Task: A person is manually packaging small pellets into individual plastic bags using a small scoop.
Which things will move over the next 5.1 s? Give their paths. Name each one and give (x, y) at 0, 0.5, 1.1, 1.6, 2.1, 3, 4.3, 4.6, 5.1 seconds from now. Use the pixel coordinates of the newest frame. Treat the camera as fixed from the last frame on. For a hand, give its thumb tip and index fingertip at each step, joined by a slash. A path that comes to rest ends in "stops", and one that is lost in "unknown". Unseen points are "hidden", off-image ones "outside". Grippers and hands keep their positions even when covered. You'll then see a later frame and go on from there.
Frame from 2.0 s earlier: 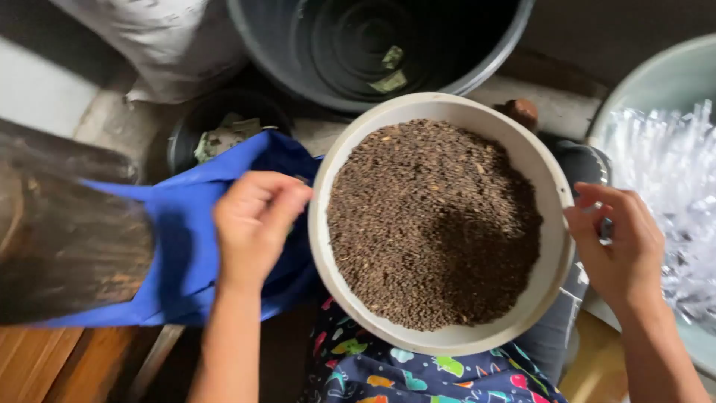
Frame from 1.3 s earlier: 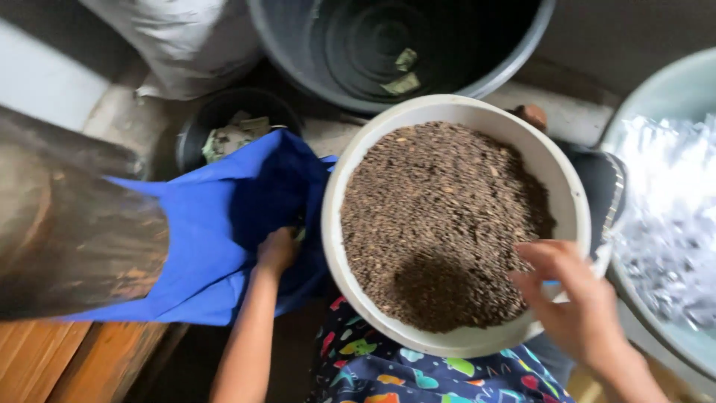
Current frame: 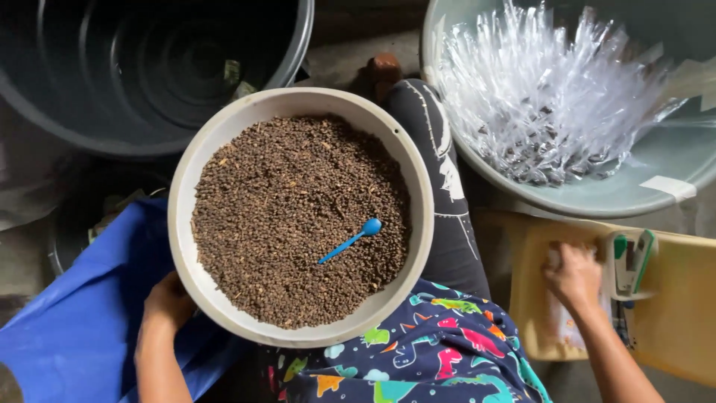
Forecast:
plastic wrapper with red and yellow print: (565, 305) (503, 292) (326, 256) (338, 268) (387, 176) (401, 221) (338, 236) (343, 223) (320, 223)
stack of narrow clear plastic bags: hidden hidden hidden hidden (347, 220) (286, 217) stops
left hand: (199, 296)/(188, 277) (199, 234)/(190, 222) (315, 177)/(360, 195) (346, 166)/(366, 165) (351, 236)/(358, 229) (377, 251)/(383, 260) (331, 237)/(335, 231) (335, 230)/(329, 228) (295, 223)/(302, 215)

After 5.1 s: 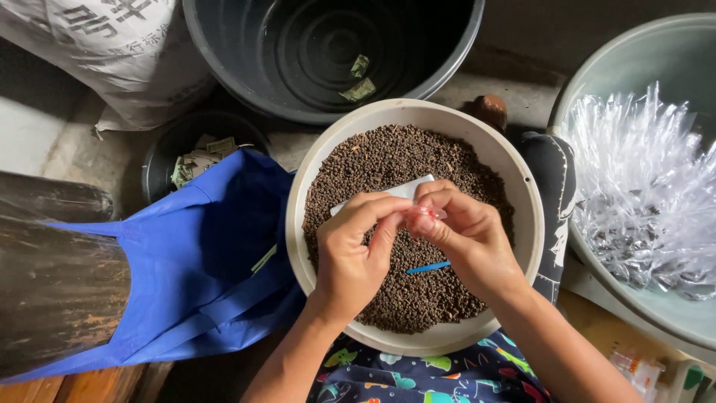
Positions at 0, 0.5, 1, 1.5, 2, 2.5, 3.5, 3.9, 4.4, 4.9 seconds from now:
plastic wrapper with red and yellow print: (422, 215) (352, 202) hidden hidden hidden hidden hidden hidden hidden hidden
left hand: (403, 209)/(415, 202) (342, 212)/(344, 206) (247, 239)/(231, 227) (348, 146)/(347, 150) (325, 156)/(325, 155) (323, 176)/(327, 174) (253, 183)/(263, 183) (251, 179)/(282, 173) (234, 201)/(237, 206) (256, 189)/(252, 180)
right hand: (410, 220)/(407, 221) (406, 219)/(400, 192) (395, 124)/(396, 127) (405, 132)/(406, 126) (397, 131)/(404, 132) (385, 150)/(375, 153) (311, 195)/(315, 185) (278, 207)/(274, 206) (382, 237)/(376, 240) (429, 227)/(431, 221)

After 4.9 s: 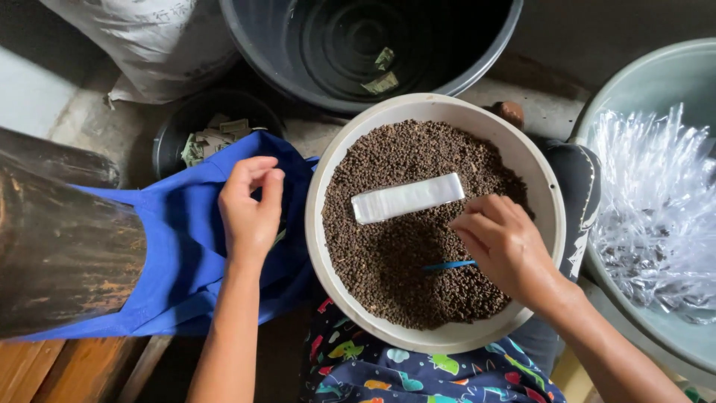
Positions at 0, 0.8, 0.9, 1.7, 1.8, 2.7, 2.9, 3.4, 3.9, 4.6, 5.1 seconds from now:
stack of narrow clear plastic bags: (407, 198) (407, 198) (407, 198) (430, 193) (452, 187) (479, 213) (484, 215) (483, 218) (480, 222) (480, 224) (485, 211)
left hand: (280, 174)/(277, 164) (377, 227)/(380, 232) (337, 214)/(336, 219) (443, 205)/(441, 177) (454, 208)/(450, 174) (493, 208)/(480, 175) (490, 205)/(479, 180) (484, 215)/(474, 191) (480, 217)/(470, 196) (483, 228)/(474, 205) (466, 216)/(468, 199)
right hand: (453, 230)/(454, 225) (439, 260)/(424, 234) (450, 255)/(438, 227) (495, 245)/(501, 211) (485, 233)/(506, 177) (468, 228)/(471, 175) (470, 229)/(472, 177) (460, 231)/(471, 171) (473, 224)/(473, 177) (479, 216)/(478, 183) (476, 217)/(469, 181)

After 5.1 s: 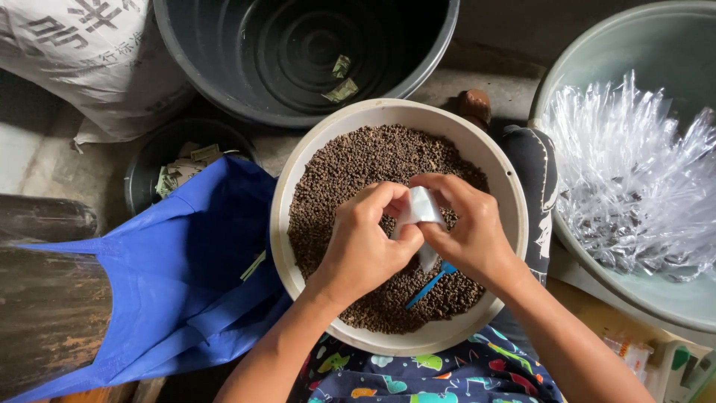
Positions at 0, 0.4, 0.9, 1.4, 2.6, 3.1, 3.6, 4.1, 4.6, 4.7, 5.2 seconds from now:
stack of narrow clear plastic bags: (422, 216) (415, 197) (383, 206) (390, 202) (404, 211) (388, 233) (418, 221) (387, 198) (381, 219) (391, 212) (441, 154)
left hand: (414, 220)/(412, 204) (405, 210)/(415, 184) (349, 179)/(362, 173) (321, 170)/(346, 182) (412, 201)/(412, 188) (388, 140)/(397, 192) (378, 146)/(400, 157) (389, 192)/(397, 174) (365, 147)/(376, 199) (333, 149)/(357, 204) (434, 145)/(403, 142)
right hand: (427, 219)/(415, 185) (426, 225)/(426, 181) (457, 226)/(450, 179) (466, 204)/(460, 169) (438, 210)/(432, 149) (363, 191)/(384, 198) (398, 144)/(416, 174) (336, 238)/(371, 246) (355, 225)/(363, 218) (389, 181)/(410, 199) (424, 234)/(413, 193)

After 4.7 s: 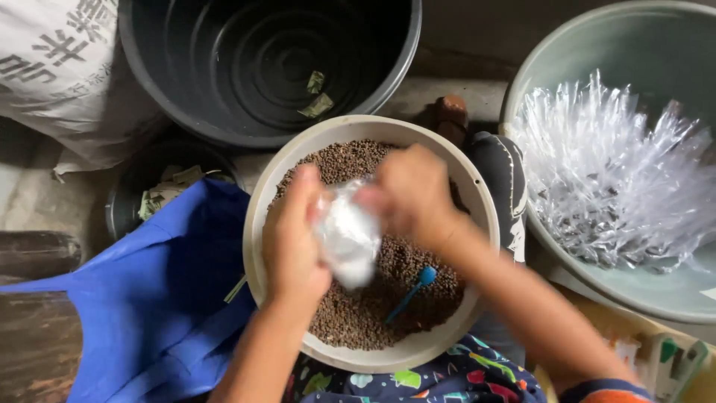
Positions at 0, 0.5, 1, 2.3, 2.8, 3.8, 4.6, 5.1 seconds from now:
small blue plastic scoop: (413, 293) (413, 293) (413, 293) (494, 235) (486, 241) (447, 195) (518, 202) (471, 257)
stack of narrow clear plastic bags: (349, 229) (344, 183) (340, 199) stops
single clear plastic bag: hidden hidden hidden hidden hidden (387, 285) (412, 277) (428, 242)
left hand: (298, 166)/(325, 218) (384, 161)/(352, 161) (339, 194)/(316, 197) (425, 214)/(434, 217) (419, 208)/(426, 201) (291, 365)/(310, 378) (431, 258)/(415, 235) (457, 277)/(443, 223)
right hand: (362, 191)/(384, 208) (391, 246)/(379, 204) (432, 185)/(427, 138) (495, 244)/(493, 231) (488, 235)/(468, 231) (435, 215)/(430, 215) (519, 213)/(490, 197) (446, 247)/(437, 240)

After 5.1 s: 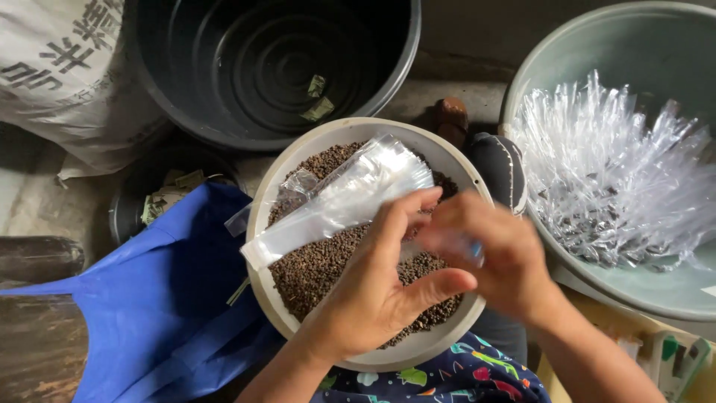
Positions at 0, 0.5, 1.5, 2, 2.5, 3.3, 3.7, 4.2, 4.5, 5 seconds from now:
small blue plastic scoop: (474, 249) (441, 339) hidden hidden (549, 204) (533, 225) (542, 220) (508, 229) (424, 249) (415, 228)
single clear plastic bag: (431, 241) (390, 268) (400, 231) hidden hidden hidden hidden hidden hidden hidden
single clear plastic bag: hidden hidden hidden hidden hidden hidden hidden (399, 183) (415, 210) (371, 289)
left hand: (459, 275)/(446, 221) (392, 217)/(402, 199) (373, 204)/(377, 206) (401, 221)/(403, 220) (369, 233)/(377, 223) (196, 277)/(186, 257) (398, 193)/(399, 193) (406, 176)/(416, 160) (421, 197)/(426, 199) (373, 336)/(302, 305)
right hand: (448, 246)/(439, 239) (422, 299)/(404, 282) (423, 255)/(418, 252) (598, 192)/(607, 190) (522, 195)/(533, 168) (505, 215)/(510, 192) (528, 204)/(515, 200) (519, 207)/(489, 218) (431, 231)/(417, 198) (413, 233)/(413, 240)

